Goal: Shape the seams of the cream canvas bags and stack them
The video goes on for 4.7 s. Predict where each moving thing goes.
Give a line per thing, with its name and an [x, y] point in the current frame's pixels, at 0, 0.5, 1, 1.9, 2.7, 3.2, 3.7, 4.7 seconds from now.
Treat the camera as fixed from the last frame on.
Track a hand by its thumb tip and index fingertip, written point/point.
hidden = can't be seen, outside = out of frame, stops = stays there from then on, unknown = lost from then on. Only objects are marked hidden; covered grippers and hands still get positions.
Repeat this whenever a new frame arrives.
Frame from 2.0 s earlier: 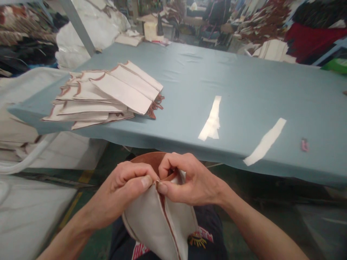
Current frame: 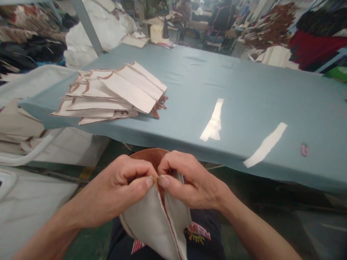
cream canvas bag with brown lining: [159, 214] [165, 210] [168, 208] [162, 199] [166, 208] [171, 203] [172, 193] [174, 202]
left hand: [151, 181]/[142, 201] [158, 178]/[143, 193] [167, 176]/[150, 193] [154, 172]/[154, 190] [156, 173]/[154, 184] [158, 171]/[160, 180] [152, 172]/[165, 174] [164, 179]/[158, 192]
right hand: [158, 180]/[169, 186] [164, 181]/[178, 181] [165, 187]/[182, 183] [168, 170]/[168, 181] [168, 171]/[169, 176] [173, 179]/[180, 178] [174, 174]/[176, 174] [185, 179]/[185, 188]

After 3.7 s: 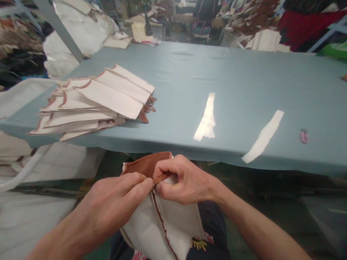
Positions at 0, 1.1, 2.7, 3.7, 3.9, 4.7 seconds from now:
cream canvas bag with brown lining: [160, 213] [161, 227] [145, 225] [155, 222] [155, 224] [155, 218]
left hand: [137, 190]/[153, 190] [149, 200]/[145, 214] unknown
right hand: [162, 190]/[164, 190] [173, 197]/[173, 207] [146, 214]/[177, 225] [168, 166]/[173, 175] [167, 166]/[172, 176] [170, 167]/[173, 175]

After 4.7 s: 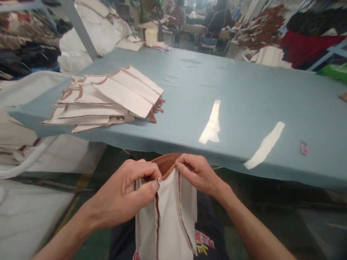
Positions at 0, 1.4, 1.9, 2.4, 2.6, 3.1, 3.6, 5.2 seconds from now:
cream canvas bag with brown lining: [165, 209] [165, 207] [155, 220] [149, 227] [153, 227] [160, 214] [162, 212] [165, 214]
left hand: [155, 182]/[153, 197] [155, 186]/[150, 203] [137, 198]/[142, 214] [140, 191]/[143, 203] [136, 188]/[130, 205] [145, 183]/[147, 192] [152, 185]/[149, 198] [159, 187]/[154, 204]
right hand: [178, 165]/[181, 173] [163, 190]/[174, 189] [158, 191]/[161, 199] [158, 189]/[157, 197] [156, 190]/[155, 193] [164, 187]/[168, 190] [164, 191]/[165, 193] [167, 190]/[172, 198]

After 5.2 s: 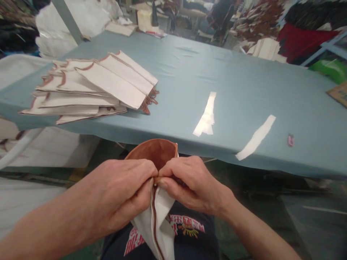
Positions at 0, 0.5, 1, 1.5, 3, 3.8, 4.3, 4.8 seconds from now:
cream canvas bag with brown lining: [155, 204] [159, 207] [157, 209] [164, 197] [166, 202] [169, 198] [163, 203] [162, 199]
left hand: [149, 178]/[144, 195] [163, 184]/[148, 208] [159, 190]/[147, 206] [160, 178]/[149, 195] [172, 177]/[163, 199] [151, 145]/[150, 175] [156, 178]/[158, 183] [154, 170]/[152, 184]
right hand: [157, 181]/[162, 188] [161, 193]/[173, 200] [168, 190]/[172, 203] [168, 181]/[172, 195] [162, 184]/[184, 182] [186, 157]/[197, 163] [165, 158]/[173, 165] [173, 157]/[180, 164]

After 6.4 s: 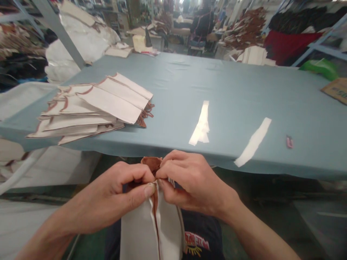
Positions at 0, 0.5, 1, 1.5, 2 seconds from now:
cream canvas bag with brown lining: [152, 215] [141, 233] [143, 236] [146, 230] [153, 237]
left hand: [155, 186]/[146, 206] [145, 192]/[132, 208] [142, 189]/[126, 200] [143, 185]/[129, 200] [141, 185]/[141, 207]
right hand: [164, 177]/[165, 193] [132, 204]/[156, 195] [136, 196]/[154, 202] [134, 200]/[158, 196] [135, 222]/[166, 199]

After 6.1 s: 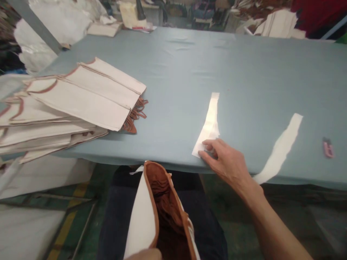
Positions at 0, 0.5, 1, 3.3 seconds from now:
white fabric strip: [209, 124] [209, 124] [212, 125] [237, 60]
right hand: [203, 151]/[204, 146] [203, 148]/[202, 146] [201, 152]/[201, 149] [250, 48]/[248, 44]

